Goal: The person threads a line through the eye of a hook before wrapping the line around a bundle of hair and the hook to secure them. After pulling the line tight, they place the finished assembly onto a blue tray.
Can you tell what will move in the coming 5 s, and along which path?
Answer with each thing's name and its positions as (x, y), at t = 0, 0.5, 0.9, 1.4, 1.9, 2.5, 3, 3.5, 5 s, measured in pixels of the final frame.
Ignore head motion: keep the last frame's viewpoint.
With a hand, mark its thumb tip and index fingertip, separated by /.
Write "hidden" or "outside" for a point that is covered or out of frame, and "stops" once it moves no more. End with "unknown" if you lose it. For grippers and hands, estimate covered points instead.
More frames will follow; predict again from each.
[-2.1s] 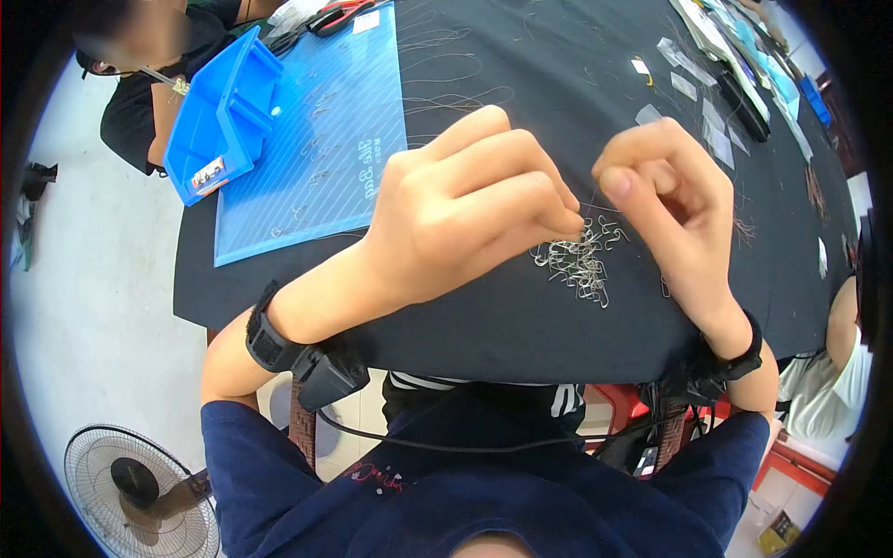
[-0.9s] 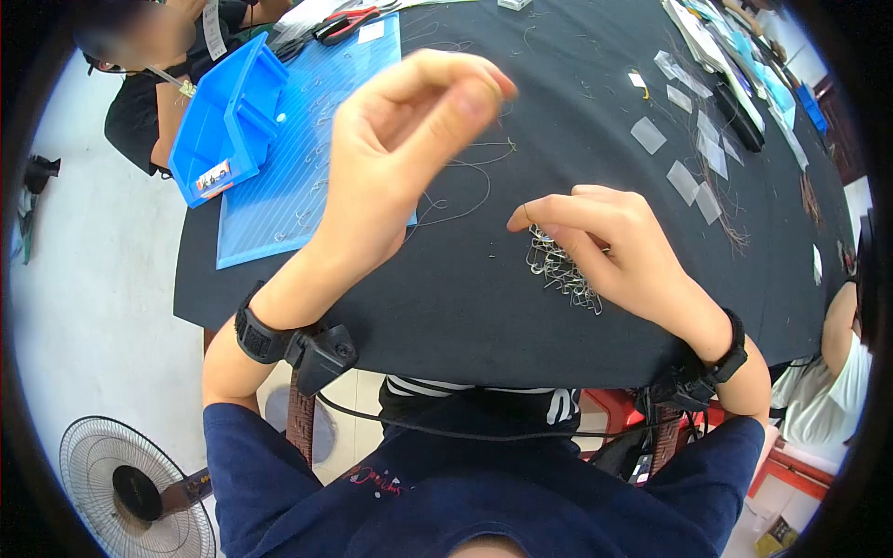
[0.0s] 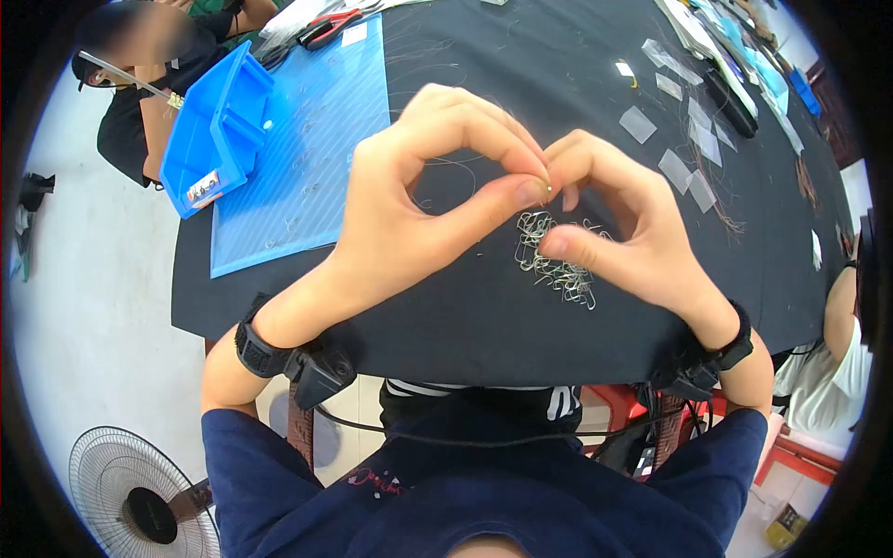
thin fishing line with hooks: (550, 188) (554, 190) (548, 173) (537, 26) (559, 28) (578, 44) (605, 78) (586, 266) (555, 235)
left hand: (520, 190)/(524, 181) (512, 185)/(523, 178) (504, 163)/(503, 152) (344, 38)/(352, 30) (334, 32)/(340, 25) (376, 45)/(373, 40) (461, 104)/(464, 91) (529, 292)/(541, 255) (534, 242)/(523, 218)
right hand: (537, 243)/(538, 196) (547, 201)/(549, 189) (568, 188)/(569, 186) (725, 53)/(711, 48) (765, 66)/(759, 59) (776, 72)/(774, 63) (754, 52)/(734, 38) (580, 281)/(582, 259) (539, 236)/(538, 228)

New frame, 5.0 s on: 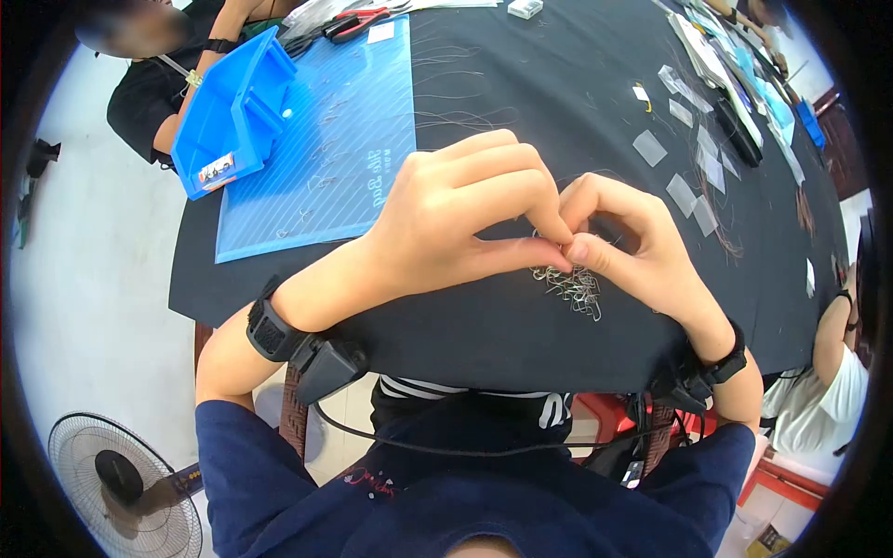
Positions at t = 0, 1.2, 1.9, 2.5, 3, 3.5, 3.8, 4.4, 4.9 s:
thin fishing line with hooks: (568, 248) (328, 297) (335, 277) (315, 265) stops
left hand: (557, 253)/(551, 230) (243, 248)/(231, 243) (243, 222)/(237, 216) (238, 203)/(240, 196) (785, 207)/(692, 313) unknown
right hand: (562, 248)/(560, 240) (430, 407)/(382, 379) (449, 389)/(388, 358) (690, 164)/(674, 148) (683, 133)/(663, 130) (676, 132)/(656, 133) (679, 134)/(660, 134) (653, 157)/(641, 160) (732, 125)/(723, 98)

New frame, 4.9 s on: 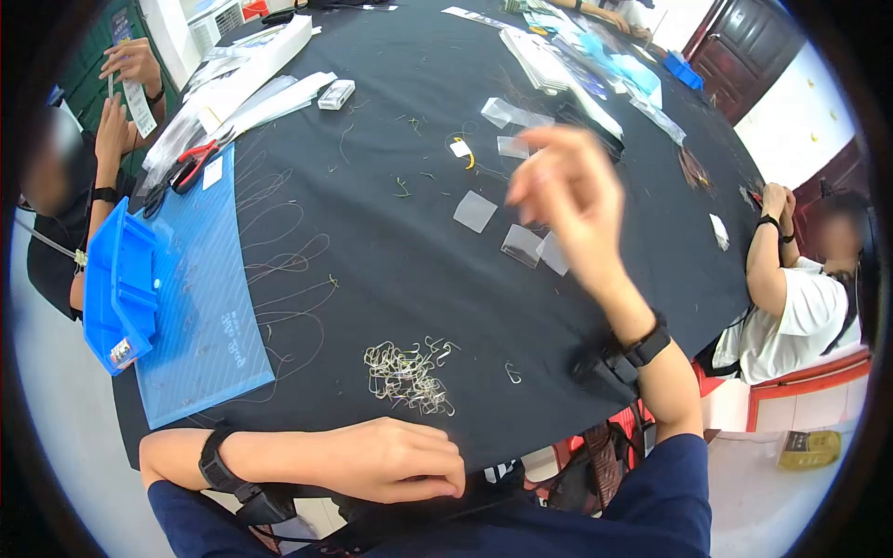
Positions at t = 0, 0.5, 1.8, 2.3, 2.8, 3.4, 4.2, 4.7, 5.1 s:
large brown strand bundle with yellow band: (692, 167) (692, 167) (645, 172) (634, 174) (623, 171) (655, 178) (724, 221) (557, 387) (485, 347)
right hand: (536, 167)/(522, 137) (711, 167)/(709, 159) (665, 130)/(659, 129) (647, 159)/(652, 158) (623, 169)/(630, 163) (704, 146)/(700, 149) (783, 154)/(807, 128) (768, 164)/(697, 121) (466, 237)/(446, 224)

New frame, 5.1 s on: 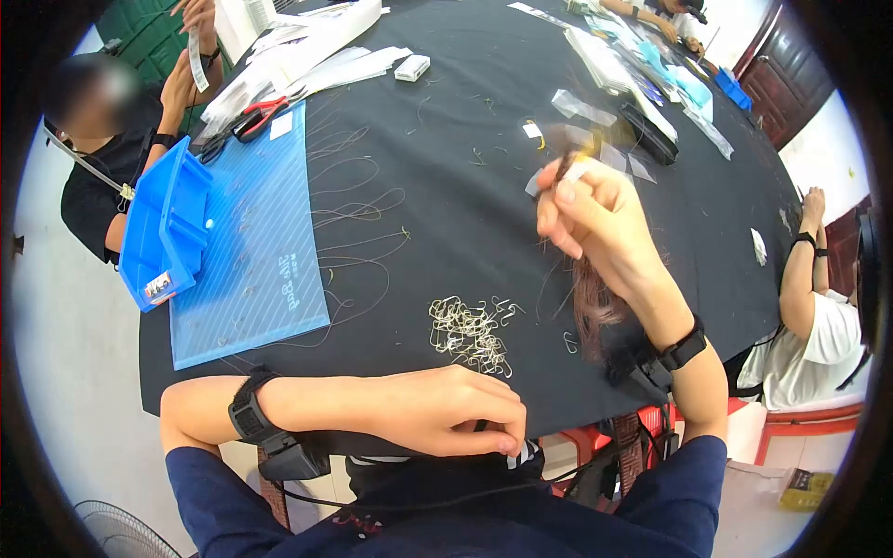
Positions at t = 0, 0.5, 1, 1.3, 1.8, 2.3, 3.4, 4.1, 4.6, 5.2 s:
large brown strand bundle with yellow band: (589, 272) (550, 281) (536, 299) (535, 300) (538, 308) (540, 312) (540, 312) (541, 310) (546, 313) (555, 296)
left hand: (506, 449)/(510, 449) (477, 316)/(477, 286) (485, 317)/(471, 275) (482, 311)/(467, 269) (481, 307)/(466, 269) (480, 308)/(472, 274) (479, 308)/(469, 274) (481, 309)/(470, 273) (471, 315)/(470, 309) (467, 322)/(463, 320)
right hand: (559, 190)/(534, 182) (520, 243)/(504, 236) (499, 283)/(503, 276) (503, 270)/(502, 267) (495, 289)/(503, 282) (498, 297)/(514, 291) (491, 307)/(502, 299) (496, 286)/(506, 287) (499, 288)/(512, 289) (520, 269)/(535, 265)

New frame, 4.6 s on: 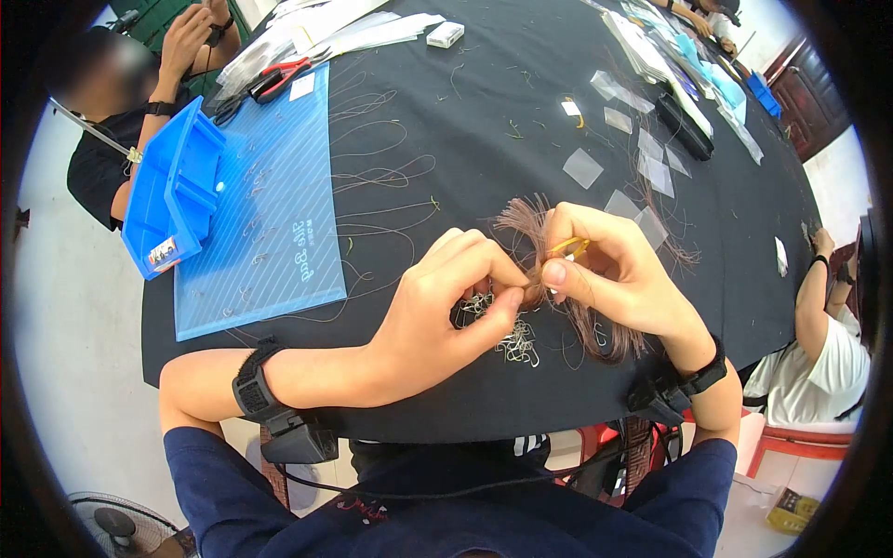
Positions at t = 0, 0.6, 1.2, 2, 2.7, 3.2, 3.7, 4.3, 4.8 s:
large brown strand bundle with yellow band: (567, 299) (577, 283) (590, 262) (691, 192) (798, 181) (788, 164) (766, 206) stops
thin bunch of brown strands: hidden hidden hidden (554, 249) (565, 267) (569, 257) (567, 256) (561, 263) (554, 280)
left hand: (503, 298)/(504, 293) (499, 306)/(496, 304) (501, 298)/(488, 291) (487, 277)/(488, 282) (502, 294)/(502, 297) (505, 290)/(508, 292) (509, 290)/(513, 293) (529, 302)/(532, 292) (532, 312)/(532, 299)
right hand: (542, 272)/(552, 275) (566, 253)/(579, 250) (641, 177)/(625, 172) unknown

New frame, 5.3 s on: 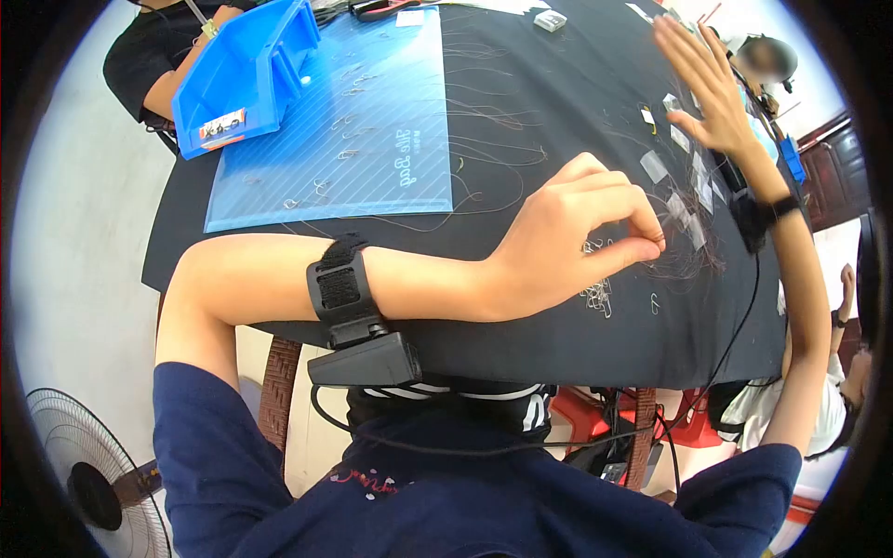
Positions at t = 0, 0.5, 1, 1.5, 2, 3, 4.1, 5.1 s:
thin bunch of brown strands: (670, 237) (665, 218) (686, 150) (607, 196) (608, 196) (609, 182) (602, 193) (663, 286)
left hand: (645, 249)/(646, 241) (635, 230)/(644, 219) (684, 198)/(692, 182) (635, 227)/(651, 221) (625, 199)/(639, 212) (609, 156)/(621, 169) (611, 169)/(617, 171) (638, 313)/(650, 313)
right hand: (667, 121)/(659, 32) (683, 245)/(606, 179) (684, 220)/(652, 263) (636, 249)/(613, 293) (637, 251)/(608, 282) (655, 219)/(623, 237) (637, 222)/(623, 230) (762, 139)/(743, 139)

